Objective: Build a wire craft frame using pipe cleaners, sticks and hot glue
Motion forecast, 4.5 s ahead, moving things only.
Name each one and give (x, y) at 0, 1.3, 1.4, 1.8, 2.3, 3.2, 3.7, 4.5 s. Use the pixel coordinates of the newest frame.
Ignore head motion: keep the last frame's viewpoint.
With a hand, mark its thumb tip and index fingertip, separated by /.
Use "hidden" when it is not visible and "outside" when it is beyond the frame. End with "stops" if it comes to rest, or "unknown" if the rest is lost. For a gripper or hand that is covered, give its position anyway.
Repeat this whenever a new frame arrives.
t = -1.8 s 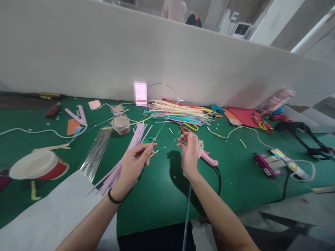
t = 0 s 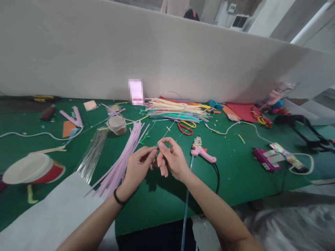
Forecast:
thin wire loop frame on a stick: (171, 128) (168, 126) (165, 123) (151, 120) (151, 120) (154, 120) (151, 119) (166, 126)
left hand: (157, 152)/(159, 154) (157, 151)/(158, 148) (155, 150)/(157, 147) (146, 145)/(149, 145) (146, 145)/(149, 143) (146, 146)/(149, 144) (145, 145)/(148, 143) (155, 150)/(157, 148)
right hand: (161, 144)/(158, 144) (160, 146)/(160, 146) (163, 146)/(163, 145) (192, 135)/(189, 138) (189, 131)/(186, 134) (172, 137)/(171, 138) (172, 138)/(172, 141) (166, 142)/(166, 145)

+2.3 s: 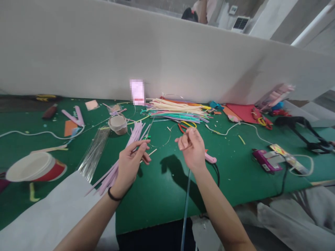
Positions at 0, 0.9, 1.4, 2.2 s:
thin wire loop frame on a stick: (153, 120) (156, 120) (152, 119) (167, 126)
left hand: (147, 145)/(150, 143) (148, 145)/(150, 143) (146, 144)/(149, 143) (156, 150)/(158, 148)
right hand: (190, 131)/(187, 134) (173, 137)/(172, 138) (173, 138)/(173, 141) (167, 142)/(167, 144)

